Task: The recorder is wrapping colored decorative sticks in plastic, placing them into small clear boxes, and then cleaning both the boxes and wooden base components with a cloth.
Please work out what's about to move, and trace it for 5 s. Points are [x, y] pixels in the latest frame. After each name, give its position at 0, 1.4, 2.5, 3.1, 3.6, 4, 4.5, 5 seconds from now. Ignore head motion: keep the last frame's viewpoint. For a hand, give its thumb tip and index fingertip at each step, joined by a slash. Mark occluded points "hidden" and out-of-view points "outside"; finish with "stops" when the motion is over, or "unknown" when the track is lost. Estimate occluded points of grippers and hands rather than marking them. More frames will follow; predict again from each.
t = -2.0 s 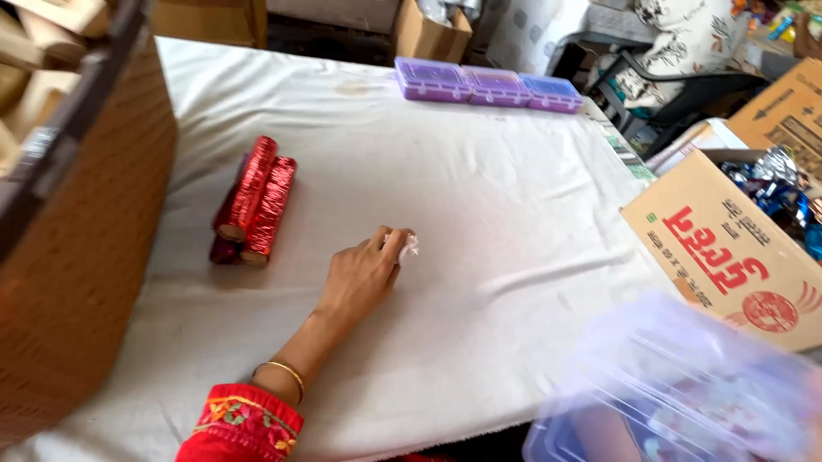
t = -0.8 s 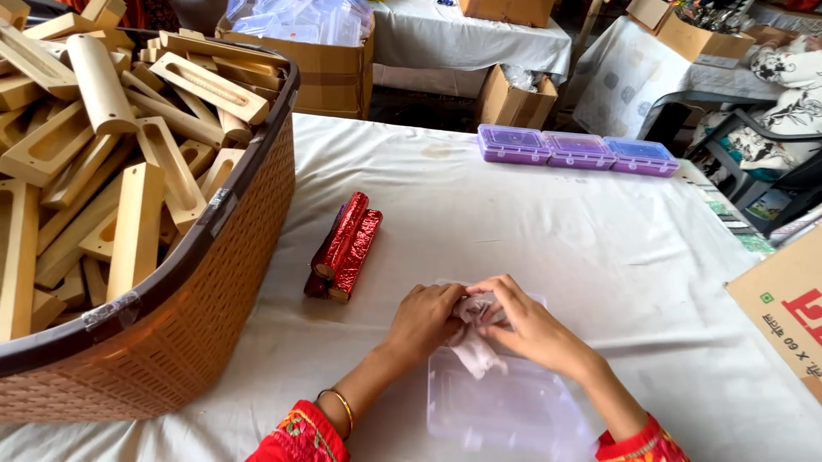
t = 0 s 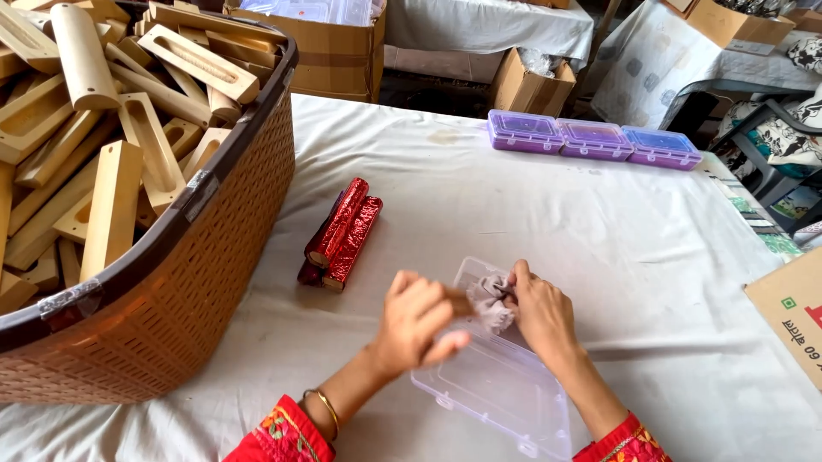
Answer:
small pale pink cloth: [493, 303] [511, 302] [520, 295] [480, 273] [468, 280] [483, 299] [482, 287] [511, 288]
clear plastic box with hinged lid: [495, 353] [493, 338] [501, 264] [494, 250] [511, 256] [506, 262] stops
left hand: [472, 331]/[465, 307] [576, 436]/[559, 372] [502, 331]/[476, 288] [451, 280]/[447, 239] [483, 324]/[458, 241] [472, 333]/[447, 239] stops
right hand: [509, 294]/[515, 284] [526, 294]/[523, 285] [527, 290]/[517, 285] [477, 277]/[482, 271] [473, 277]/[467, 267] [481, 290]/[468, 302] [478, 290]/[477, 301] [515, 283]/[510, 278]

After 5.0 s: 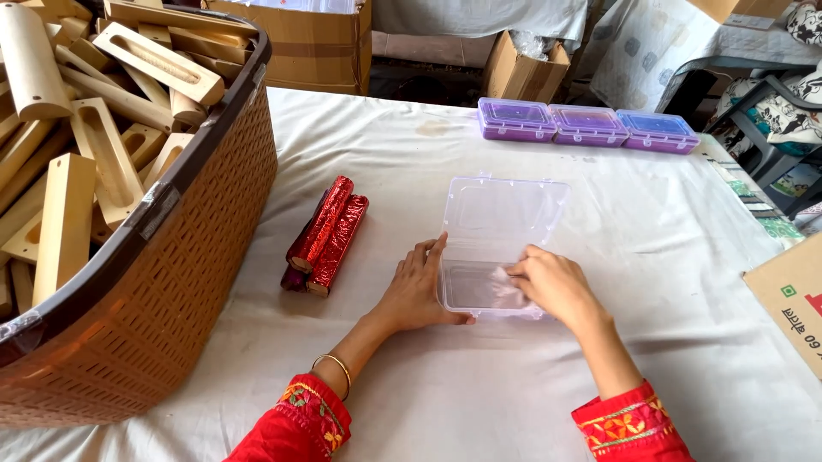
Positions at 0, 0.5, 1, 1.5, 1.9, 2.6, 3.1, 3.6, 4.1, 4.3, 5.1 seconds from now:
small pale pink cloth: [507, 285] [460, 282] [493, 277] [470, 258] [509, 291] [492, 274] [506, 274] [459, 289] [462, 291] [457, 278] [494, 301]
right hand: [511, 279]/[506, 274] [467, 284]/[455, 277] [496, 293]/[498, 302] [473, 285]/[469, 274] [506, 288]/[518, 274] [511, 249]/[511, 233] [513, 282]/[512, 271] [476, 285]/[465, 293] [471, 285]/[478, 304] [461, 278]/[460, 282] [489, 301]/[489, 299]

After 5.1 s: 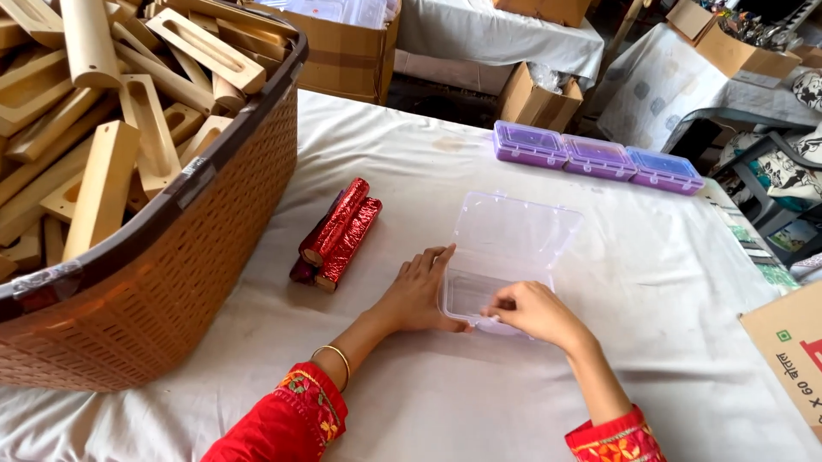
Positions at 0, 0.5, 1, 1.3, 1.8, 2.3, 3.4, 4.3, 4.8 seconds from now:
small pale pink cloth: [497, 316] [493, 301] [460, 280] [465, 292] [486, 306] [458, 283] [464, 279] [468, 307] [508, 285]
right hand: [493, 315]/[492, 313] [497, 303]/[500, 306] [473, 285]/[465, 277] [482, 302]/[467, 300] [503, 306]/[499, 310] [464, 288]/[462, 279] [464, 291]/[463, 281] [463, 317]/[458, 310] [530, 281]/[524, 278]

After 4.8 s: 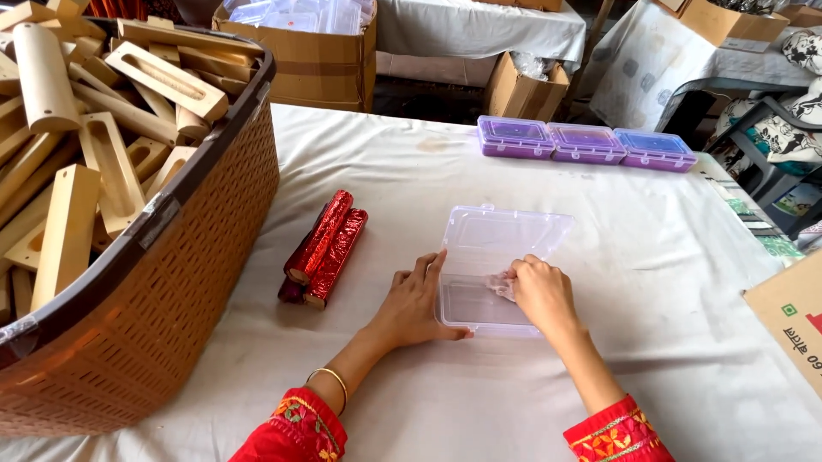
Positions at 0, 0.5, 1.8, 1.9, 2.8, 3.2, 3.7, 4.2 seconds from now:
small pale pink cloth: [501, 284] [454, 311] [510, 295] [504, 302] [459, 282] [458, 309] [475, 311] [469, 279]
right hand: [523, 278]/[516, 275] [460, 299]/[457, 308] [526, 294]/[521, 291] [524, 304]/[521, 299] [478, 282]/[471, 278] [479, 315]/[469, 319] [504, 314]/[489, 316] [492, 285]/[473, 280]

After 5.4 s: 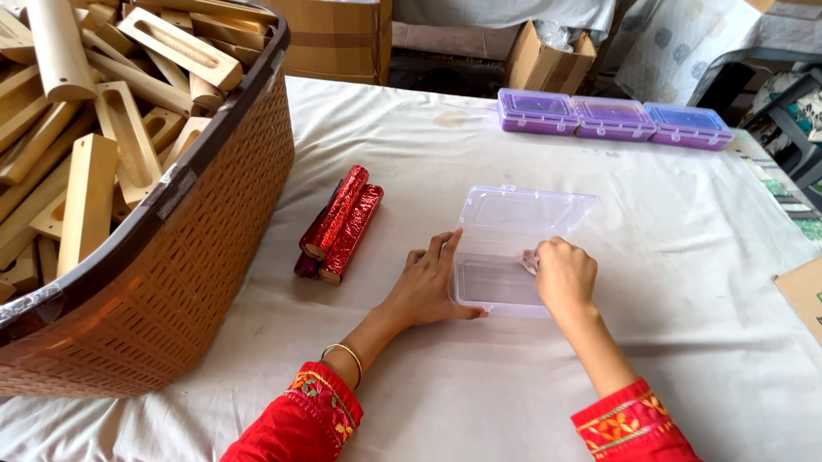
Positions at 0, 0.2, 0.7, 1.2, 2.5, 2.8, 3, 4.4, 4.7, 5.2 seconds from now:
small pale pink cloth: [529, 262] [518, 260] [464, 284] [492, 292] [551, 257] [735, 239] [780, 285] hidden hidden [758, 293]
clear plastic box with hinged lid: [516, 254] [518, 252] [520, 251] [518, 256] [521, 270] [521, 265] [516, 263] [506, 263] [507, 260] [504, 256]
left hand: [483, 322]/[454, 227] [483, 322]/[454, 228] [483, 324]/[455, 230] [483, 325]/[456, 231] [487, 327]/[457, 233] [486, 326]/[457, 235] [482, 324]/[461, 231] [404, 223]/[392, 204] [352, 222]/[319, 191] [348, 223]/[312, 172]
right hand: [532, 262]/[530, 259] [538, 258]/[536, 257] [477, 288]/[472, 288] [509, 289]/[513, 297] [585, 255]/[568, 244] [722, 247]/[738, 240] [722, 266]/[774, 262] [510, 315]/[512, 249] stops

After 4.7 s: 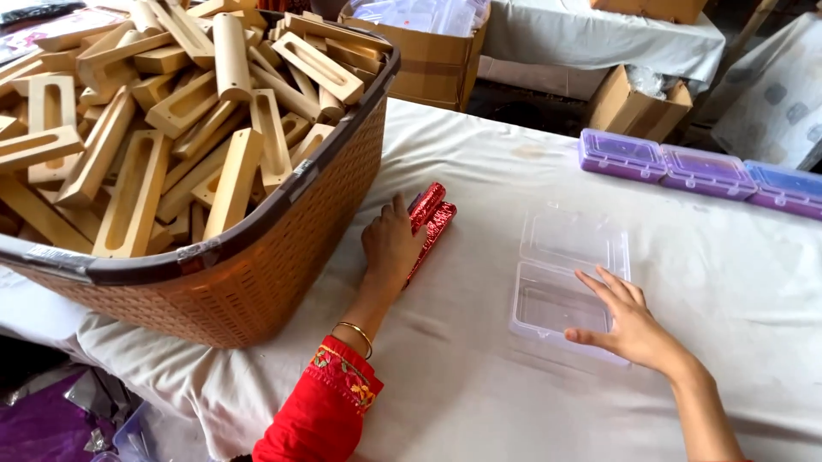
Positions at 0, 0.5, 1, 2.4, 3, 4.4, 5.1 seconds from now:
clear plastic box with hinged lid: [572, 285] [570, 280] [583, 277] [589, 302] [588, 302] [586, 295] [586, 295]
red foil-wrapped stick: [419, 213] [423, 208] [566, 294] [578, 317] [578, 324] stops
left hand: [426, 227]/[401, 195] [423, 226]/[399, 176] [538, 309]/[549, 257] [536, 311]/[543, 297] [550, 328]/[546, 295] [403, 227]/[376, 186] [405, 243]/[380, 201]
right hand: [567, 339]/[577, 275] [563, 340]/[576, 275] [620, 302]/[621, 255] [597, 337]/[599, 318] [600, 328]/[603, 323] [613, 305]/[599, 299] [612, 291]/[621, 257]

